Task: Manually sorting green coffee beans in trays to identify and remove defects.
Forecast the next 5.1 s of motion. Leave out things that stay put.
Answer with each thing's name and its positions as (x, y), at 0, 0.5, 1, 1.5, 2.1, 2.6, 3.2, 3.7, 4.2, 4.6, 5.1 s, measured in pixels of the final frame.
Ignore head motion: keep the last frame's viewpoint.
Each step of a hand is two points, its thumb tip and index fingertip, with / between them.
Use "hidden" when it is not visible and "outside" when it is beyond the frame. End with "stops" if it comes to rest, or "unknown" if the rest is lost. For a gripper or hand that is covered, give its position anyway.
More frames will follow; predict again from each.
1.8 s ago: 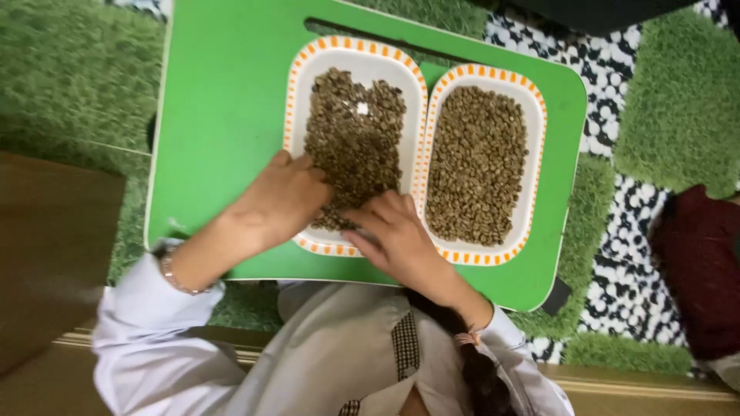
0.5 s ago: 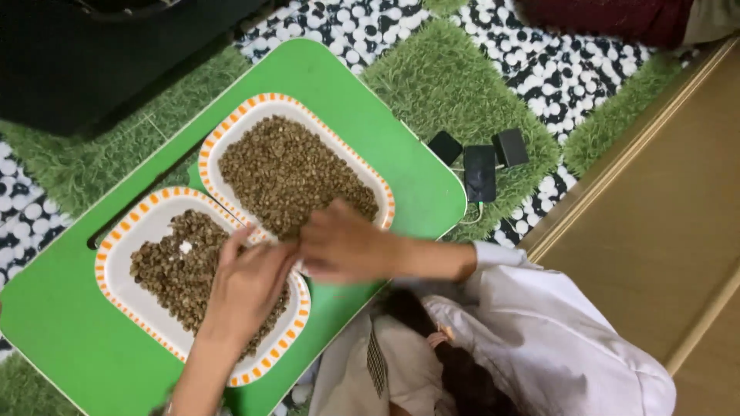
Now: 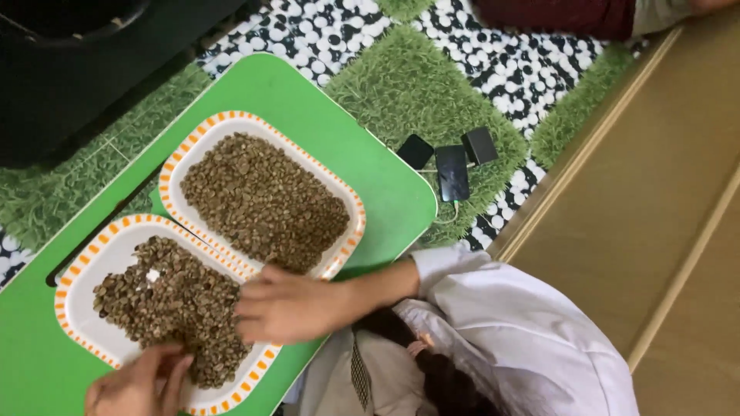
green coffee bean: hidden hidden hidden hidden hidden hidden hidden (206, 271) (209, 268) (213, 261) (246, 200)
left hand: (183, 362)/(173, 352) (208, 360)/(206, 352) (229, 309)/(235, 291) (126, 318)/(98, 289) (138, 290)/(133, 280) (175, 333)/(172, 303) (163, 316)/(174, 294) (174, 311)/(181, 289) (184, 301)/(188, 288) (182, 296)/(187, 284) (241, 241)/(229, 229)
right hand: (256, 330)/(255, 325) (241, 340)/(238, 336) (298, 230)/(301, 223) (264, 239)/(253, 232) (195, 271)/(168, 282) (191, 284)/(182, 285) (208, 279)/(199, 282) (213, 267)/(206, 272) (216, 264)/(207, 264) (222, 257)/(208, 257) (252, 197)/(245, 197)

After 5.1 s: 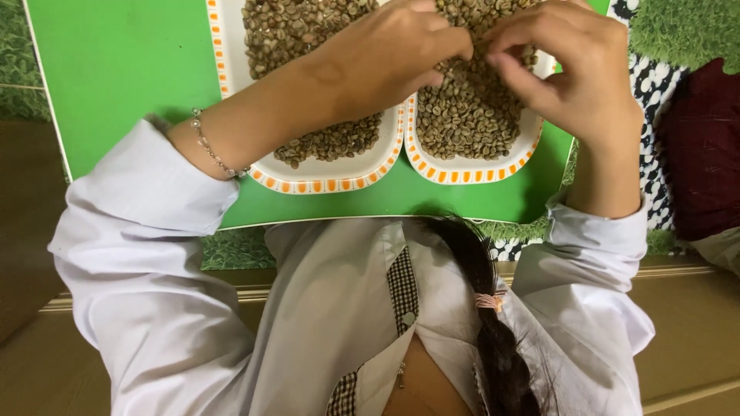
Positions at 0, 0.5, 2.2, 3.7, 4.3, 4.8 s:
left hand: (437, 81)/(456, 59) (291, 104)/(298, 98) (358, 72)/(338, 57) (322, 108)/(333, 97) (362, 112)/(358, 123) (439, 94)/(458, 77)
right hand: (491, 56)/(497, 49) (417, 113)/(411, 115) (459, 103)/(465, 84) (392, 111)/(389, 106) (406, 157)/(407, 144) (440, 250)/(440, 235)

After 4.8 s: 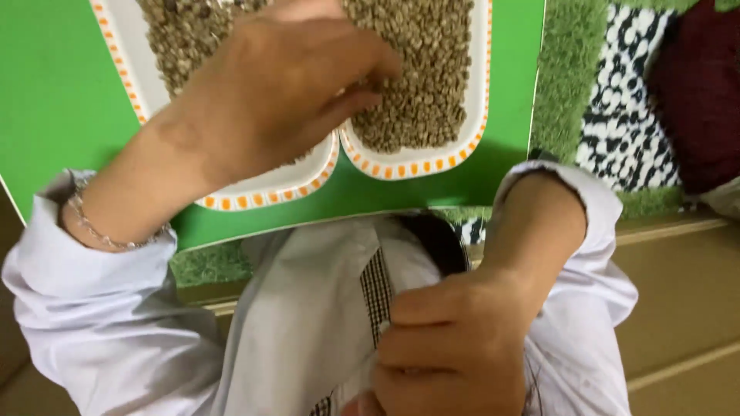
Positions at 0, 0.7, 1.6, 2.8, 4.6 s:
left hand: (371, 100)/(383, 81) (231, 115)/(231, 107) (244, 141)/(248, 121) (269, 148)/(271, 146) (253, 82)/(268, 73)
right hand: (393, 258)/(392, 243) (314, 124)/(318, 116) (331, 133)/(320, 116) (395, 110)/(389, 70) (439, 102)/(450, 92)

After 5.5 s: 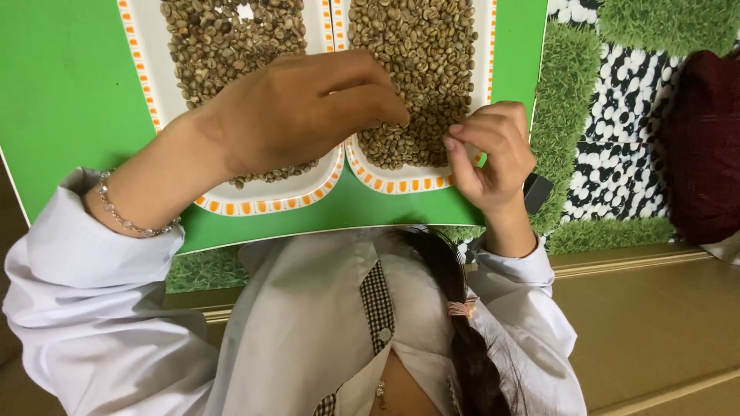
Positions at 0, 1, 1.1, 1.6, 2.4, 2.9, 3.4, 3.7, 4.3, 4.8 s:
left hand: (371, 121)/(397, 115) (232, 117)/(224, 118) (235, 118)/(224, 121) (246, 140)/(246, 134) (413, 113)/(401, 76) (295, 150)/(287, 139) (287, 152)/(297, 149) (286, 138)/(289, 139) (348, 85)/(356, 69) (254, 120)/(263, 101)
right hand: (448, 132)/(456, 132) (329, 126)/(314, 114) (330, 131)/(314, 115) (327, 139)/(325, 126) (436, 103)/(452, 77) (327, 152)/(329, 132) (314, 161)/(331, 152) (328, 165)/(344, 162) (434, 97)/(429, 87) (331, 142)/(322, 117)

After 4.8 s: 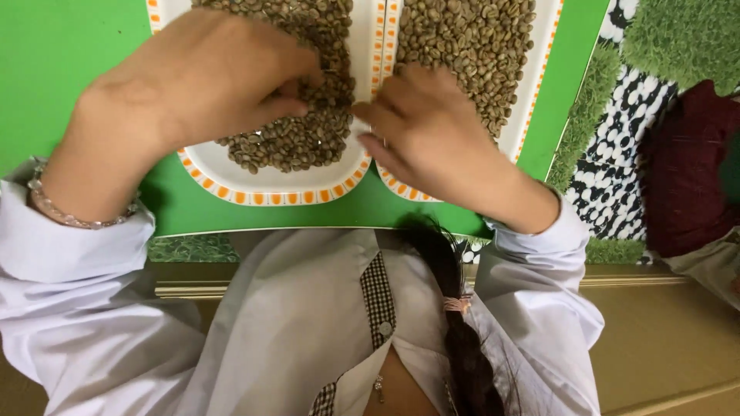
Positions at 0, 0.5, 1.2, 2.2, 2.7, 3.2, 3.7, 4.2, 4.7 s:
left hand: (289, 106)/(299, 87) (299, 109)/(303, 100) (376, 128)/(372, 113) (329, 137)/(313, 122) (319, 131)/(317, 117) (351, 126)/(336, 116) (393, 106)/(398, 100) (256, 55)/(257, 26) (172, 35)/(169, 31)
right hand: (367, 135)/(361, 108) (335, 128)/(335, 117) (444, 120)/(445, 107) (342, 148)/(356, 138) (369, 132)/(380, 119) (390, 119)/(402, 127) (443, 108)/(454, 117) (375, 134)/(364, 134) (316, 122)/(316, 116)

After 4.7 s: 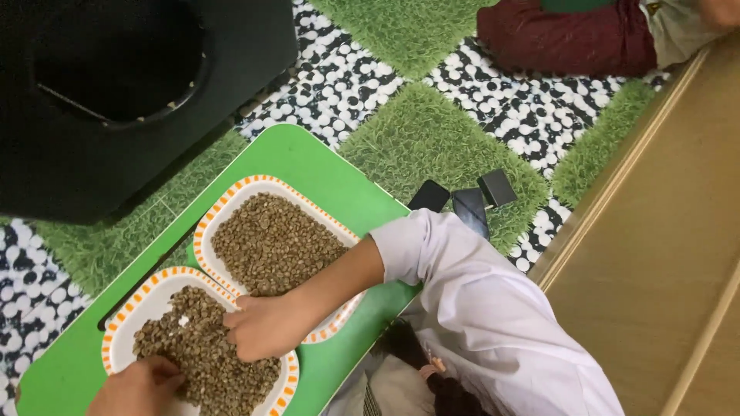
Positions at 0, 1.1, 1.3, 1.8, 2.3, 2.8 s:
left hand: (174, 384)/(172, 382) (187, 337)/(182, 351) (200, 338)/(193, 344) (229, 317)/(207, 318) (195, 354)/(190, 346) (184, 360)/(178, 367)
right hand: (267, 345)/(265, 342) (263, 312)/(257, 314) (251, 287)/(250, 289) (284, 258)/(259, 249) (240, 335)/(216, 334) (230, 317)/(208, 322)

